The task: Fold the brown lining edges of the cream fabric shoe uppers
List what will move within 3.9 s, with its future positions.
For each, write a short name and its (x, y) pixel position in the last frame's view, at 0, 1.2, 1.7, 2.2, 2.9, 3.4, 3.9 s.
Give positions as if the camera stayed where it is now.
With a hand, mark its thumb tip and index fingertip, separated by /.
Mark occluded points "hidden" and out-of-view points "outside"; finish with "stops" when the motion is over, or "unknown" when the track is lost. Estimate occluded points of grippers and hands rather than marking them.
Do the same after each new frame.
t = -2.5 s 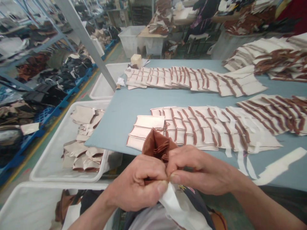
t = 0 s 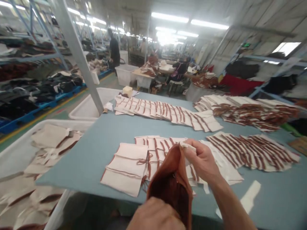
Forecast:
cream shoe upper with brown lining: (172, 185) (135, 208) (136, 207) (140, 205) (138, 204) (136, 200) (155, 222)
right hand: (180, 147)/(186, 157) (144, 217)/(154, 216) (147, 211)/(152, 210) (154, 211)/(156, 214) (153, 197)/(153, 201) (151, 198)/(150, 204) (146, 206)/(151, 202)

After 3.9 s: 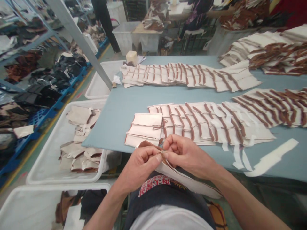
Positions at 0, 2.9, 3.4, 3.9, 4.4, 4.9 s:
cream shoe upper with brown lining: (170, 167) hidden hidden hidden (168, 136) (161, 146)
white fabric strip: (222, 135) (222, 135) (227, 131) (200, 127) (179, 134) (174, 132)
right hand: (161, 156)/(165, 153) (214, 130)/(210, 133) (215, 119)/(217, 119) (217, 112)/(213, 115) (181, 120)/(183, 125) (175, 118)/(176, 126)

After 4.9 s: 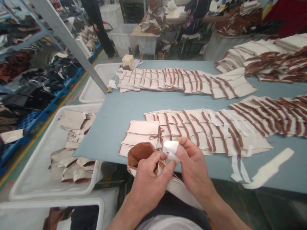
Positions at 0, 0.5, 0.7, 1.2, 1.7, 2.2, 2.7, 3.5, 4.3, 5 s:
cream shoe upper with brown lining: (156, 171) (154, 177) (152, 177) (155, 174) (150, 172) (145, 168) (144, 170) (144, 170) (152, 169) (156, 169)
white fabric strip: (170, 150) (165, 162) (164, 173) (166, 161) (160, 167) (155, 167) (153, 169) (154, 170) (161, 179) (163, 200)
left hand: (172, 165)/(169, 171) (163, 170)/(162, 183) (156, 170)/(158, 173) (148, 160)/(141, 153) (151, 155)/(151, 170) (153, 150)/(147, 172) (149, 152)/(143, 173) (152, 168)/(153, 169) (147, 163)/(153, 164) (142, 168)/(150, 171)
right hand: (172, 143)/(172, 149) (167, 155)/(164, 155) (166, 168)/(165, 170) (170, 153)/(170, 159) (163, 159)/(166, 170) (156, 158)/(161, 165) (153, 157)/(157, 164) (152, 162)/(156, 164) (154, 157)/(157, 155) (162, 157)/(162, 167)

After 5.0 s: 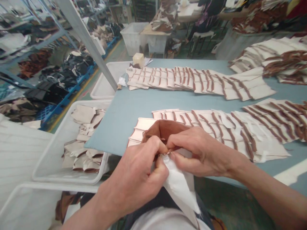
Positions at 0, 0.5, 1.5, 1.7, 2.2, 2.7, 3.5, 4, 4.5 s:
cream shoe upper with brown lining: (170, 160) (163, 164) (161, 167) (163, 169) (172, 180) (178, 196) (180, 205) (188, 223) outside
white fabric strip: (180, 185) (169, 185) (171, 189) (177, 195) (192, 210) (205, 182) hidden hidden hidden
left hand: (156, 158)/(165, 161) (157, 158)/(165, 158) (159, 163)/(166, 162) (158, 163)/(165, 158) (163, 163)/(158, 176) (162, 183)/(164, 181) (176, 201)/(177, 205) (181, 209)/(183, 225) (186, 220)/(180, 225)
right hand: (176, 150)/(176, 159) (167, 153)/(168, 158) (162, 151)/(170, 163) (168, 159)/(179, 168) (183, 164)/(187, 175) (186, 153)/(188, 156) (180, 193)/(186, 193) (188, 201)/(193, 205) (188, 204)/(190, 212)

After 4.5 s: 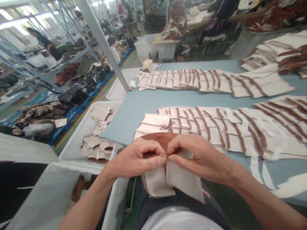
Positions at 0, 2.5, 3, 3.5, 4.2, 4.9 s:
cream shoe upper with brown lining: (169, 169) hidden hidden (118, 144) (134, 142) (151, 144)

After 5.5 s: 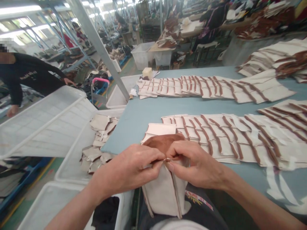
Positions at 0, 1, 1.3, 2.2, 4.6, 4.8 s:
cream shoe upper with brown lining: (166, 178) (168, 183) (166, 181) (169, 177) (97, 135) (97, 135)
cream shoe upper with brown lining and bow: (159, 131) (159, 131) (159, 131) (159, 131) (159, 131) (156, 140)
left hand: (157, 163)/(164, 169) (174, 175)/(168, 182) (161, 168)/(167, 175) (169, 168)/(173, 166) unknown
right hand: (169, 161)/(174, 166) (175, 171)/(184, 177) (173, 167)/(183, 175) (175, 166)/(178, 169) (166, 156)/(167, 159) (171, 154)/(173, 153)

